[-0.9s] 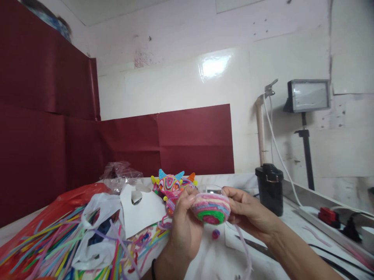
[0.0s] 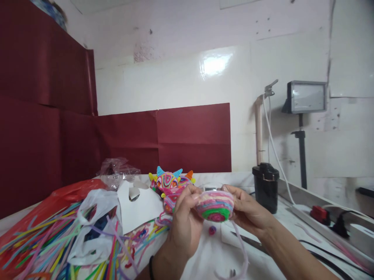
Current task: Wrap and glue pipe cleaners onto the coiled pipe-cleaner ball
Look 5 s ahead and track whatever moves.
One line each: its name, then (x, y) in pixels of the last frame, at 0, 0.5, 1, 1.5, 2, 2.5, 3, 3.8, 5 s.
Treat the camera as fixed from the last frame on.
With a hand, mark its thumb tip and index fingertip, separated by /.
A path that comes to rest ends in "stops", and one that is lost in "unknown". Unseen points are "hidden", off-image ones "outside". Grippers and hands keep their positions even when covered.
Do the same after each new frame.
multicolored coiled pipe-cleaner ball: (214, 206) (214, 204) (214, 203) (214, 205) (213, 203) (214, 204) (215, 206) (202, 193) (193, 196)
pale pink pipe cleaner: (244, 249) (243, 248) (246, 246) (242, 245) (242, 247) (242, 245) (242, 243) (225, 217) (214, 220)
left hand: (198, 195)/(197, 200) (200, 195)/(198, 197) (202, 196)/(200, 198) (201, 198)/(199, 199) (203, 198)/(200, 197) (201, 197)/(200, 197) (202, 199)/(201, 199) (206, 190)/(196, 176) (200, 188)/(190, 181)
right hand: (231, 200)/(229, 201) (230, 200)/(226, 199) (231, 197)/(228, 200) (229, 198)/(226, 200) (227, 198)/(227, 200) (227, 199)/(226, 201) (229, 200)/(225, 202) (215, 188)/(216, 193) (207, 198)/(209, 202)

